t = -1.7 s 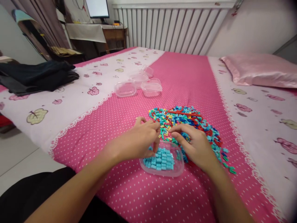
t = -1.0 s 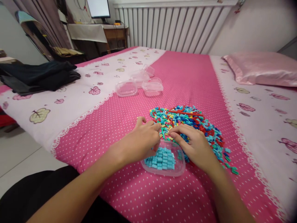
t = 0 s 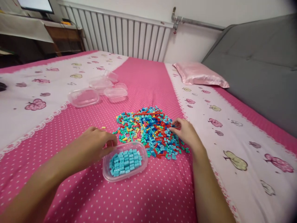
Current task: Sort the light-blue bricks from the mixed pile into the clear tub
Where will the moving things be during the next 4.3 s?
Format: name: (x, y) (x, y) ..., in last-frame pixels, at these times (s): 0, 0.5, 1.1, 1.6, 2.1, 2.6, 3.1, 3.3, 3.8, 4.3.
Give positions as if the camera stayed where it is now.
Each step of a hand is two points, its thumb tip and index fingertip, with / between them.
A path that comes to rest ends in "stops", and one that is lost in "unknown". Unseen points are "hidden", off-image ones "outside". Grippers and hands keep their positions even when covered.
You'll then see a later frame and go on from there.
left hand: (117, 146)/(113, 151) (117, 146)/(113, 151) (118, 146)/(114, 151) (118, 146)/(111, 152) (123, 146)/(116, 151) (136, 143)/(134, 144) (133, 145)/(133, 145) (133, 145)/(134, 144) (137, 157)/(136, 162) (135, 156)/(135, 160)
right hand: (171, 129)/(171, 126) (165, 133)/(164, 132) (165, 129)/(163, 129) (162, 134)/(162, 133) (164, 131)/(163, 128) (136, 144)/(137, 140) (133, 145)/(136, 144) (132, 144)/(136, 143) (140, 141)/(143, 141) (140, 140)/(142, 140)

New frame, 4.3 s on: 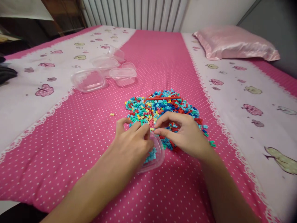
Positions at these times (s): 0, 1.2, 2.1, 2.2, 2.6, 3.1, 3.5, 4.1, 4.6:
left hand: (147, 146)/(147, 151) (151, 136)/(154, 137) (154, 152)/(156, 154) (154, 153)/(152, 159) (153, 154)/(149, 157) (153, 152)/(153, 156) (154, 149)/(153, 156) (155, 152)/(155, 154) (157, 153)/(154, 157)
right hand: (153, 130)/(156, 131) (145, 140)/(159, 139) (158, 132)/(167, 131) (160, 127)/(170, 128) (160, 125)/(170, 128) (160, 125)/(169, 128) stops

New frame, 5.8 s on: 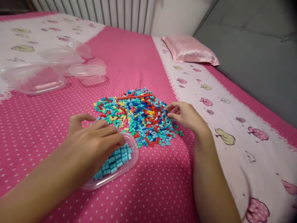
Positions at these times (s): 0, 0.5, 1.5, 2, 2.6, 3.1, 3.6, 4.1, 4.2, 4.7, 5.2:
left hand: (118, 139)/(118, 146) (114, 135)/(113, 145) (112, 134)/(112, 143) (117, 135)/(116, 141) (114, 158)/(112, 167) (113, 157)/(112, 164) (111, 156)/(112, 163) (109, 156)/(111, 164) (109, 156)/(110, 164) (114, 155)/(112, 161) (115, 150)/(111, 154)
right hand: (167, 115)/(163, 113) (163, 116)/(161, 116) (160, 112)/(158, 112) (117, 137)/(120, 137) (122, 128)/(129, 125) (124, 130)/(130, 130) (125, 131)/(130, 131) (124, 131)/(129, 131) (124, 131)/(129, 131) (124, 131)/(129, 131) (123, 134)/(127, 133)

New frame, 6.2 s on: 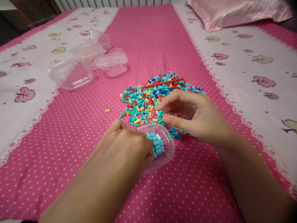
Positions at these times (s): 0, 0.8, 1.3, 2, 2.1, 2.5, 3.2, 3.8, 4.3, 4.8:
left hand: (149, 151)/(148, 161) (143, 148)/(141, 158) (145, 146)/(143, 157) (151, 144)/(146, 155) (153, 144)/(148, 155) (154, 142)/(149, 154) (149, 144)/(149, 154) (144, 128)/(142, 128) (131, 137)/(144, 128) unknown
right hand: (160, 119)/(159, 111) (159, 120)/(157, 104) (159, 122)/(158, 109) (158, 122)/(157, 112) (158, 122)/(157, 112) (159, 121)/(157, 112) (159, 122)/(156, 112) (201, 92)/(198, 86) (202, 93)/(195, 88) (200, 85)/(199, 85)

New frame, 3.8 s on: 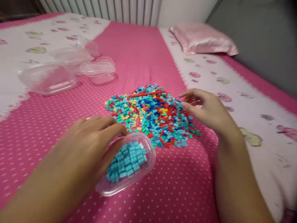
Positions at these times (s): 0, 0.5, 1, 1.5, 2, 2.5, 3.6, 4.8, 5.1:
left hand: (127, 139)/(126, 139) (115, 148)/(129, 139) unknown
right hand: (180, 106)/(177, 101) (182, 106)/(176, 101) (179, 99)/(179, 99) (135, 145)/(140, 136) (149, 134)/(153, 135) (147, 136)/(152, 136) (141, 137)/(147, 138) (151, 138)/(156, 131) (161, 124)/(164, 123)

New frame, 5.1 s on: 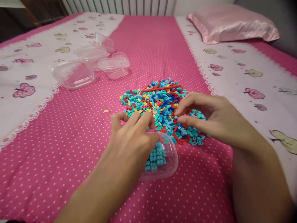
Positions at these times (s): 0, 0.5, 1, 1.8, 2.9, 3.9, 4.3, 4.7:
left hand: (152, 137)/(156, 145) (136, 121)/(143, 116) (136, 118)/(143, 113) (156, 128)/(159, 125) (165, 135)/(164, 145) (164, 145)/(160, 157) (166, 143)/(161, 154) (171, 137)/(167, 144)
right hand: (176, 118)/(179, 116) (192, 112)/(190, 103) (198, 112)/(194, 107) (169, 132)/(176, 126) (171, 119)/(183, 116) (198, 111)/(198, 108) (202, 117)/(199, 115) (206, 109)/(206, 111)

